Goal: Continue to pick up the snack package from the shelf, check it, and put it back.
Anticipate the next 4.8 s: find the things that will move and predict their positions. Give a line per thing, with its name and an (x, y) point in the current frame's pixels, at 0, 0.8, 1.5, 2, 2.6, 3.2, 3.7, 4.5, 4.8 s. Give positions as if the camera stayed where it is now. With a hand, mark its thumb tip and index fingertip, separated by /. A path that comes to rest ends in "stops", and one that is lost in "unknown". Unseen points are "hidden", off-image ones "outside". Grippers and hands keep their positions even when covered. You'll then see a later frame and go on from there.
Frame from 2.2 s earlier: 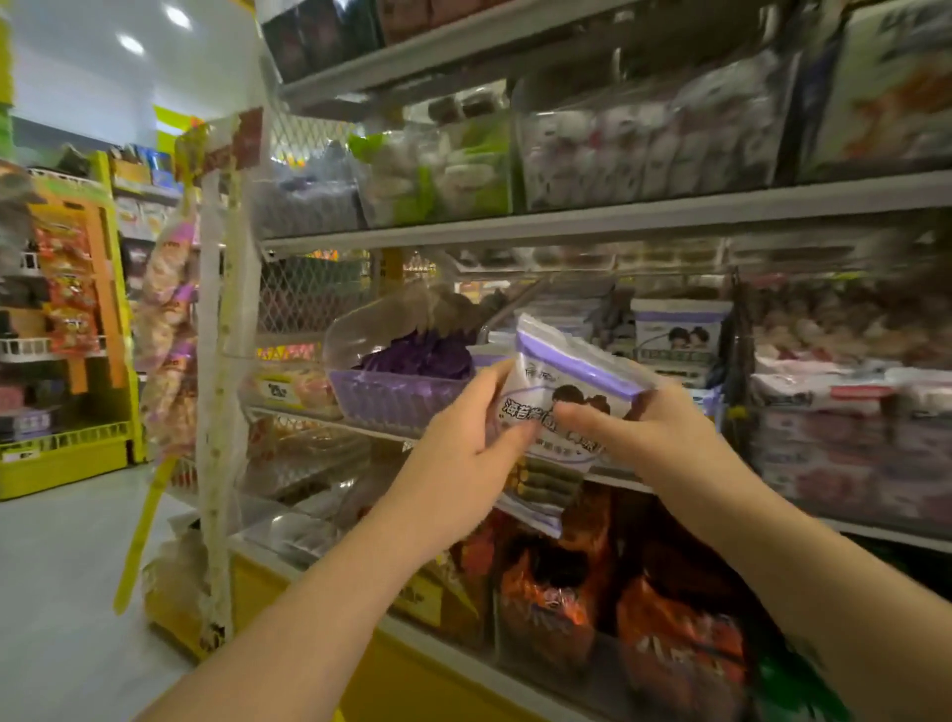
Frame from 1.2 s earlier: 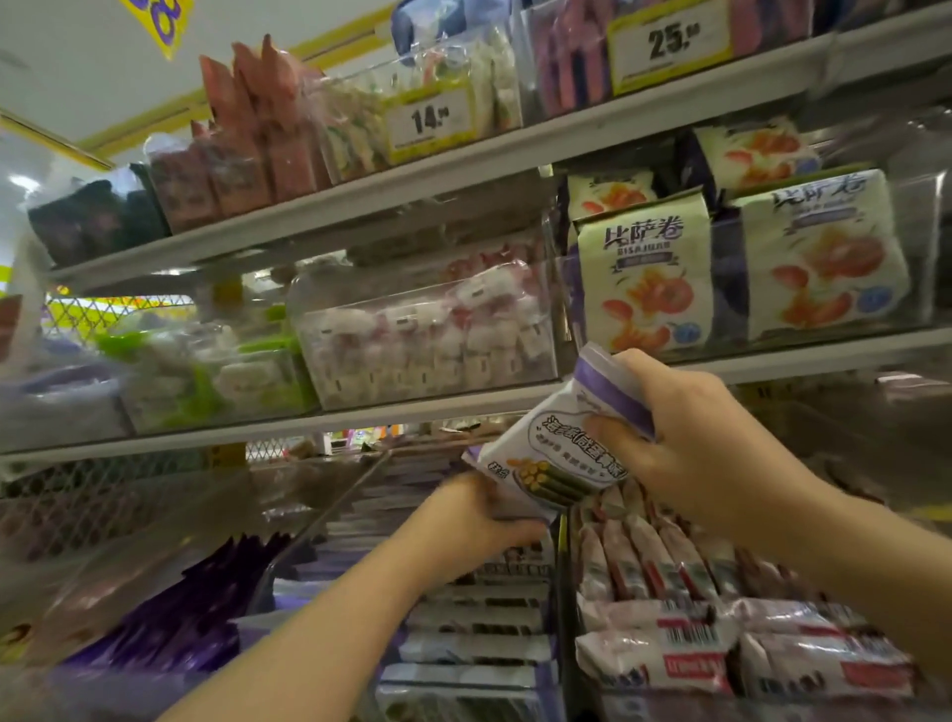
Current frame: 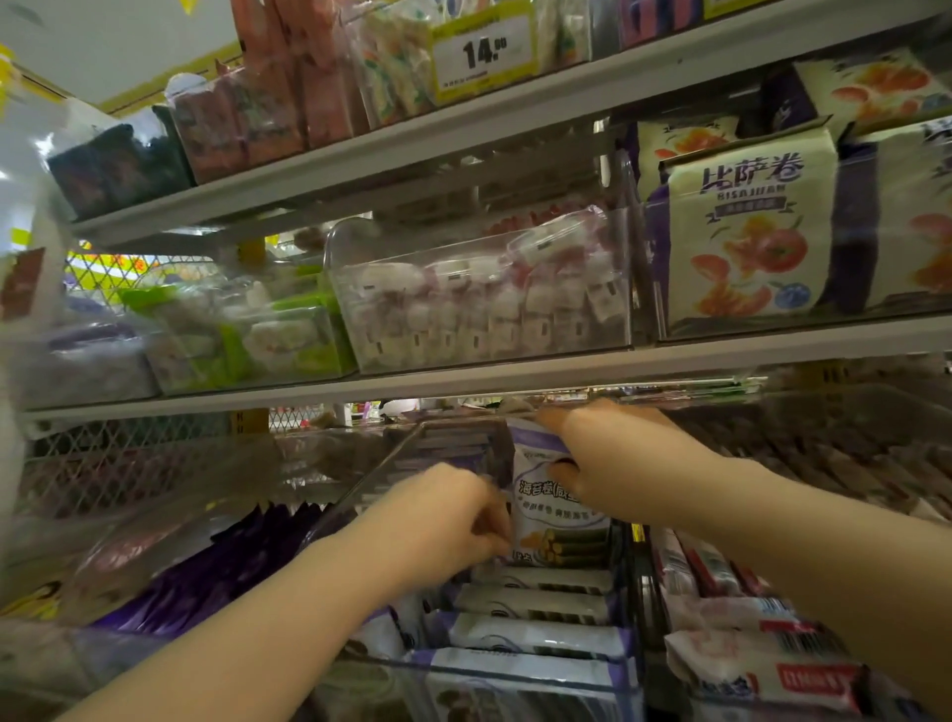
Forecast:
white and purple seaweed roll snack packet: (559, 499) (556, 470) (531, 551) outside hidden hidden hidden hidden hidden
white and purple seaweed roll snack packet: (543, 581) (525, 517) outside outside outside outside outside outside outside
left hand: (506, 538)/(506, 530) (455, 472)/(492, 461) (71, 604)/(27, 520) outside outside outside outside outside outside
right hand: (545, 458)/(532, 431) (555, 480)/(561, 470) (531, 532)/(538, 491) outside outside outside outside outside outside

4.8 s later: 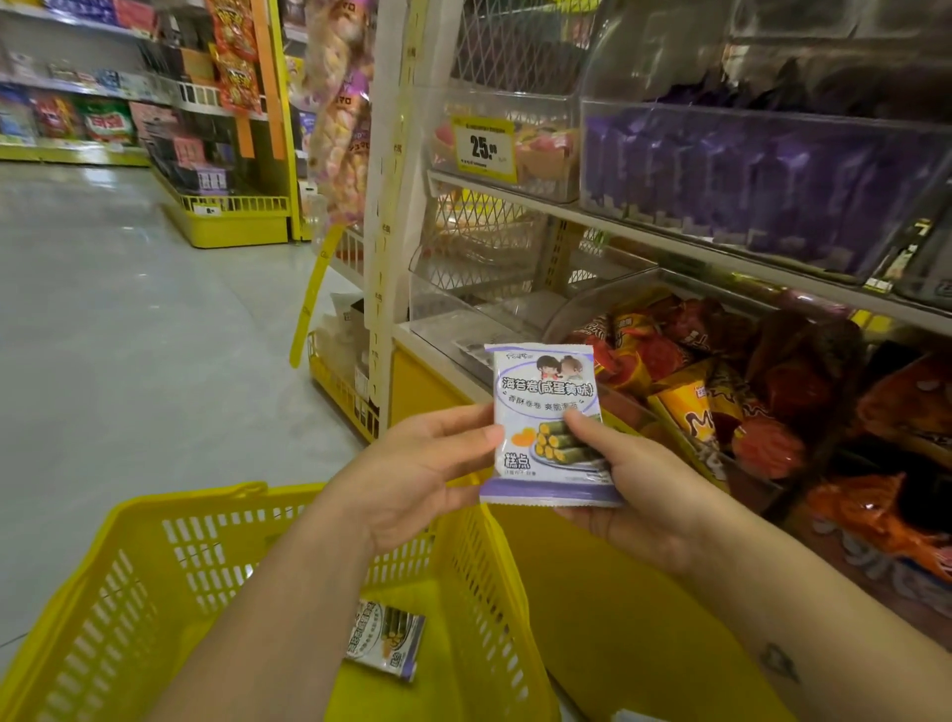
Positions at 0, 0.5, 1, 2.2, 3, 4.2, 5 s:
white and purple seaweed roll snack packet: (547, 424) (526, 416) (531, 418) (502, 389) (514, 396) (518, 417) (591, 426)
left hand: (507, 427)/(522, 410) (487, 437)/(501, 403) (559, 460)/(550, 411) (481, 414)/(445, 341) (515, 452)/(488, 372) (494, 423)/(473, 388) (634, 400)/(611, 362)
right hand: (551, 414)/(529, 438) (562, 419)/(513, 423) (527, 444)/(532, 365) (531, 468)/(532, 372) (526, 456)/(528, 366) (539, 435)/(506, 410) (628, 457)/(589, 411)

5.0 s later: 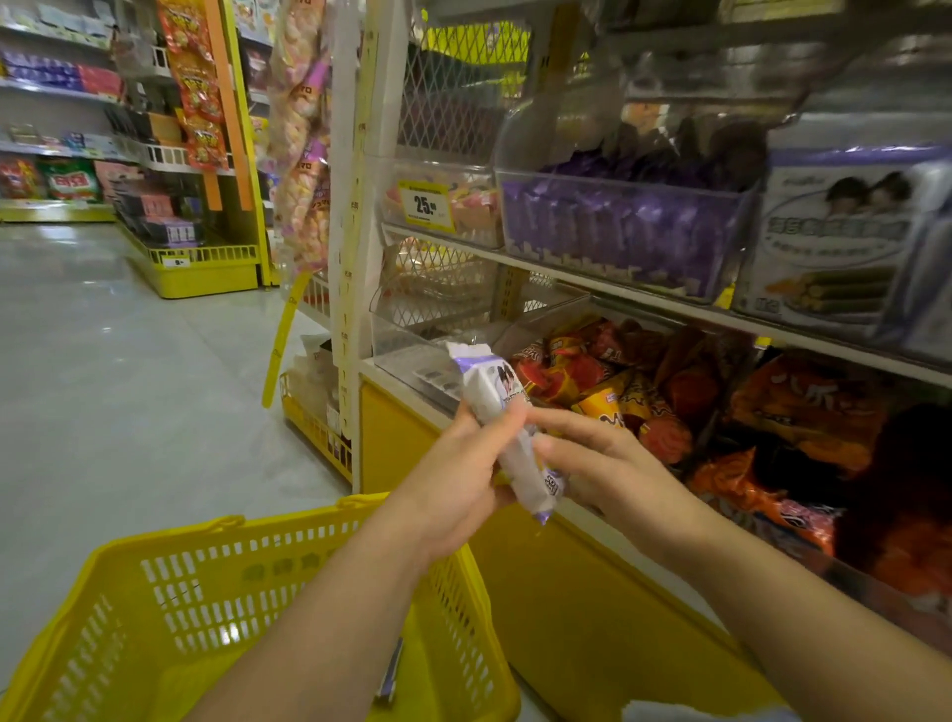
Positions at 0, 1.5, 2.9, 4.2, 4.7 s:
white and purple seaweed roll snack packet: (506, 429) hidden outside outside outside
left hand: (531, 404)/(526, 378) outside outside outside outside

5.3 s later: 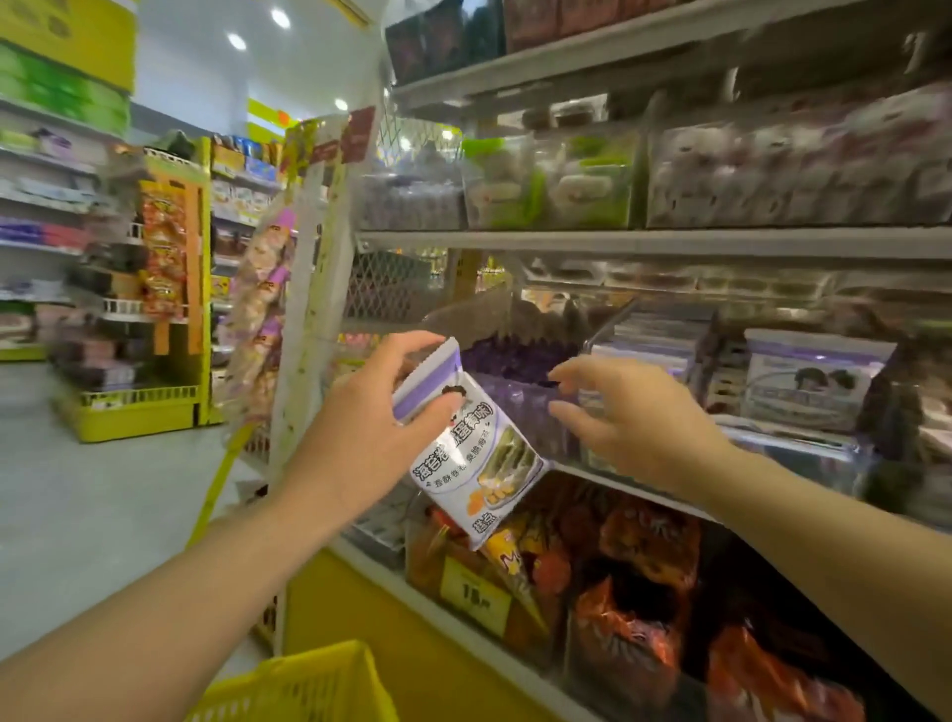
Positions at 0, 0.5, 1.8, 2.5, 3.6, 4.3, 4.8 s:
white and purple seaweed roll snack packet: (469, 447) (393, 624) (414, 596) (414, 560) (407, 573) (383, 574) (381, 556)
left hand: (462, 397)/(448, 345) (395, 564)/(386, 517) (373, 527)/(404, 523) (385, 565)/(409, 549) (395, 573)/(390, 512) (375, 559)/(394, 525) (358, 551)/(362, 516)
right hand: (545, 397)/(544, 368) (387, 548)/(378, 567) (450, 524)/(418, 541) (421, 566)/(403, 581) (420, 576)/(429, 514) (389, 584)/(398, 499) (393, 632)/(402, 514)

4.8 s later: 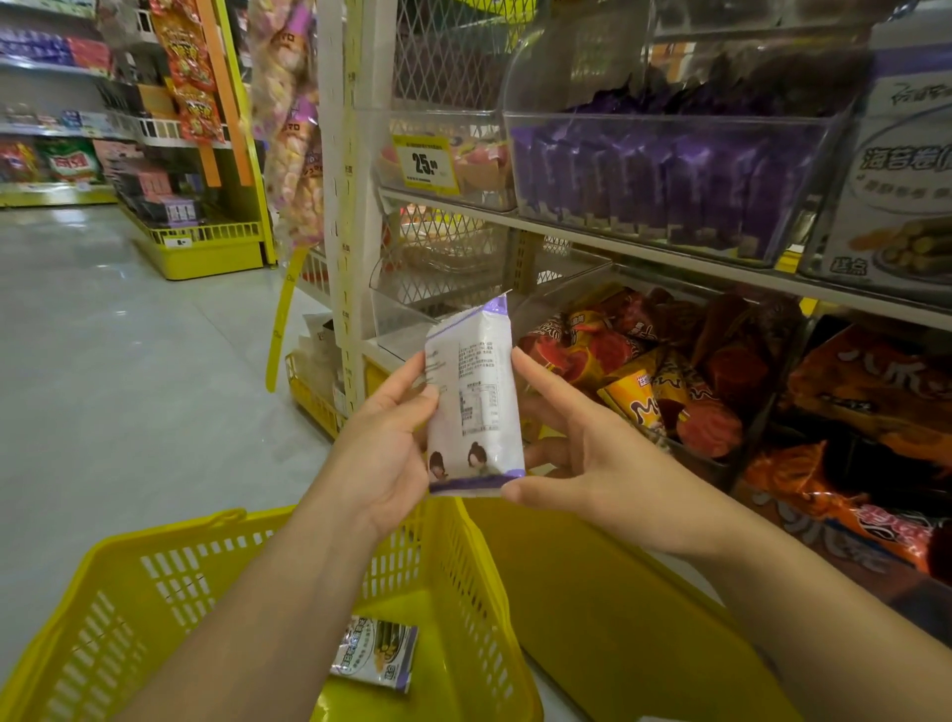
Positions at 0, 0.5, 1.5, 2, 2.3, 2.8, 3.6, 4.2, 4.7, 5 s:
white and purple seaweed roll snack packet: (473, 396) (488, 407) (507, 418) (502, 421) (499, 425) (521, 416) (888, 602) hidden hidden hidden
left hand: (441, 389)/(442, 344) (481, 388)/(482, 347) (495, 401)/(492, 379) (478, 417)/(503, 363) (473, 400)/(501, 367) (509, 471)/(518, 366) (894, 476)/(824, 489) outside outside outside
right hand: (501, 496)/(504, 341) (508, 491)/(506, 366) (516, 428)/(505, 370) (503, 436)/(498, 361) (496, 439)/(490, 361) (521, 423)/(517, 353) (857, 509)/(802, 447) unknown

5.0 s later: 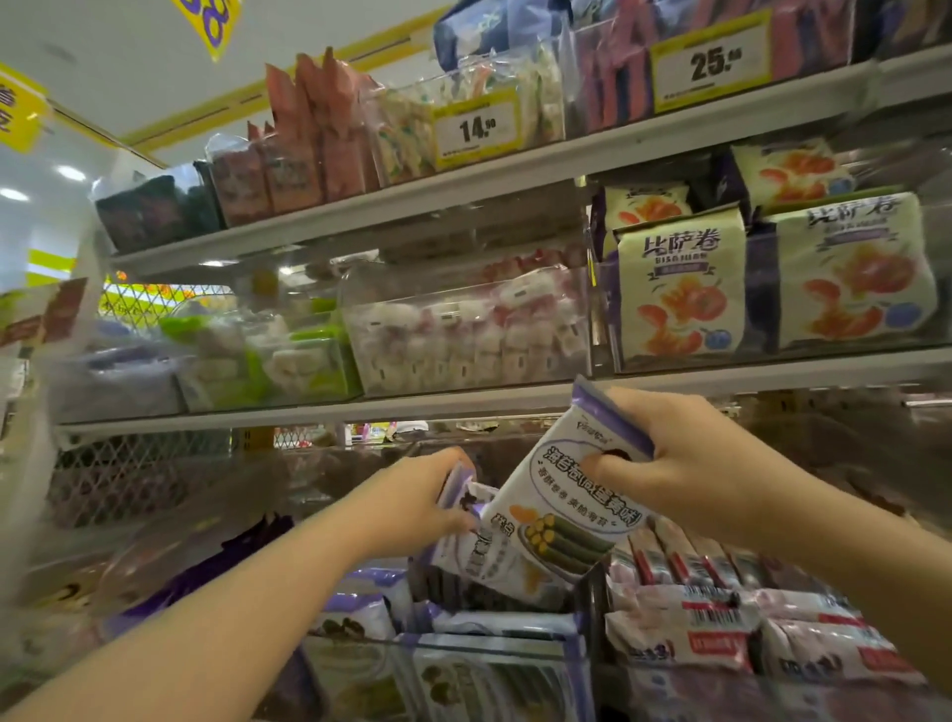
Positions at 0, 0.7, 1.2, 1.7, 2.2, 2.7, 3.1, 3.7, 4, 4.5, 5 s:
white and purple seaweed roll snack packet: (573, 488) (528, 532) (534, 518) (511, 588) (494, 592) (503, 590) (406, 674) hidden hidden hidden hidden
white and purple seaweed roll snack packet: (506, 624) (524, 627) (511, 596) (336, 535) (178, 616) (158, 667) outside outside outside outside outside
left hand: (473, 521)/(472, 482) (469, 605)/(499, 597) (463, 566)/(503, 533) (286, 543)/(306, 486) (184, 568)/(165, 512) (166, 612)/(152, 547) outside outside outside outside outside
right hand: (575, 458)/(581, 453) (513, 500)/(524, 486) (518, 510)/(527, 494) (500, 602)/(495, 570) (493, 623)/(475, 582) (470, 638)/(512, 577) outside/(168, 663) outside outside outside outside

